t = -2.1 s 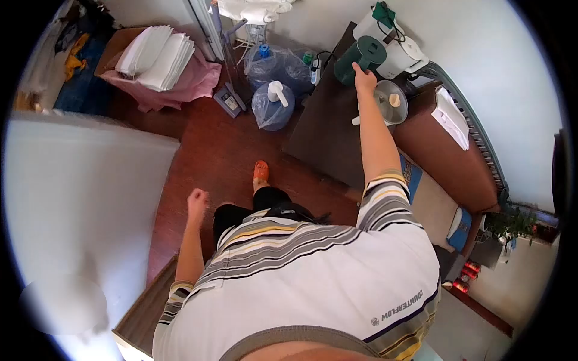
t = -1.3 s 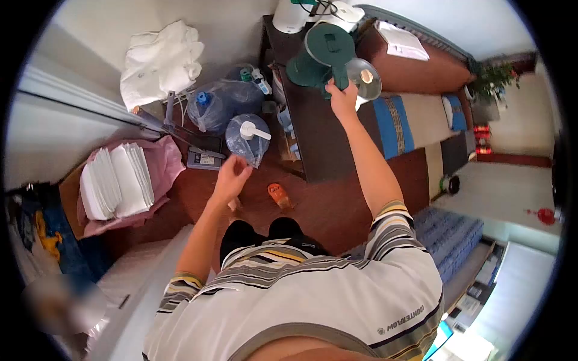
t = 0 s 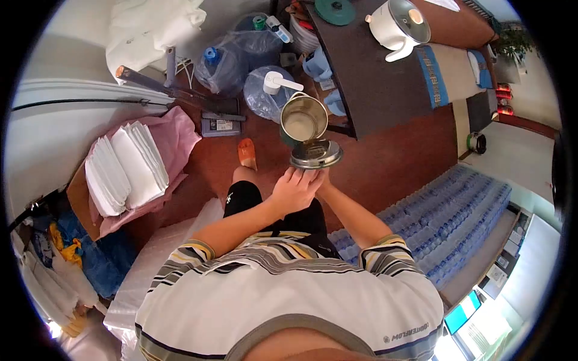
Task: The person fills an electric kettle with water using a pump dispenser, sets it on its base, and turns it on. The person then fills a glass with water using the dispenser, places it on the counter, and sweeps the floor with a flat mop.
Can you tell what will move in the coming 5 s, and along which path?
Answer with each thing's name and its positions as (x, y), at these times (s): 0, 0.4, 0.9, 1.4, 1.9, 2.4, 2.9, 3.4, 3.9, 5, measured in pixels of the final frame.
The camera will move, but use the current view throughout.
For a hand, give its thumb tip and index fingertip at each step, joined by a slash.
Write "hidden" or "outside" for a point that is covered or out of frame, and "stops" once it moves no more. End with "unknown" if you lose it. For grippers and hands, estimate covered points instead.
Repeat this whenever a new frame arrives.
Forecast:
dark green electric kettle: (304, 125) (304, 129) (303, 119) (302, 140) (308, 115) (304, 99) stops
left hand: (312, 189)/(322, 172) (307, 176)/(310, 167) (284, 144)/(284, 145) (267, 119)/(263, 114) (268, 73)/(267, 66) (268, 72)/(271, 65) (266, 70)/(270, 65) (291, 111)/(285, 96) (298, 111)/(291, 94) (300, 111)/(289, 90)
right hand: (297, 166)/(301, 155) (298, 157)/(302, 148) (302, 139)/(304, 137) (306, 159)/(306, 155) (302, 134)/(305, 132) (298, 119)/(302, 116) stops

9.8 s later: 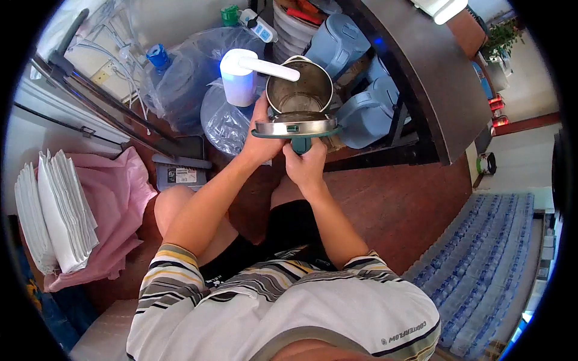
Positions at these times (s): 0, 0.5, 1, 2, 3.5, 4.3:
left hand: (296, 127)/(275, 91) (296, 128)/(272, 88) (296, 125)/(275, 84) (292, 143)/(279, 117) (267, 125)/(259, 108) (283, 122)/(265, 98)
right hand: (287, 142)/(293, 130) (281, 142)/(285, 131) (282, 135)/(286, 125) (269, 138)/(280, 127) (280, 130)/(329, 92) (281, 128)/(331, 97)

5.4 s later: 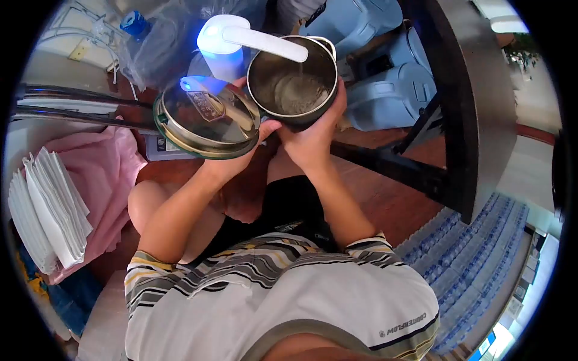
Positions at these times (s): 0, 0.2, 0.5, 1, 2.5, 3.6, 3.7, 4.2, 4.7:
dark green electric kettle: (292, 84) (292, 83) (297, 83) (301, 83) (301, 81) (309, 76) stops
left hand: (277, 124)/(252, 78) (279, 122)/(251, 76) (290, 129)/(252, 74) (290, 124)/(255, 73) (272, 133)/(268, 119) (273, 134)/(258, 112) (274, 135)/(265, 116) (271, 129)/(268, 120) (274, 127)/(271, 121)

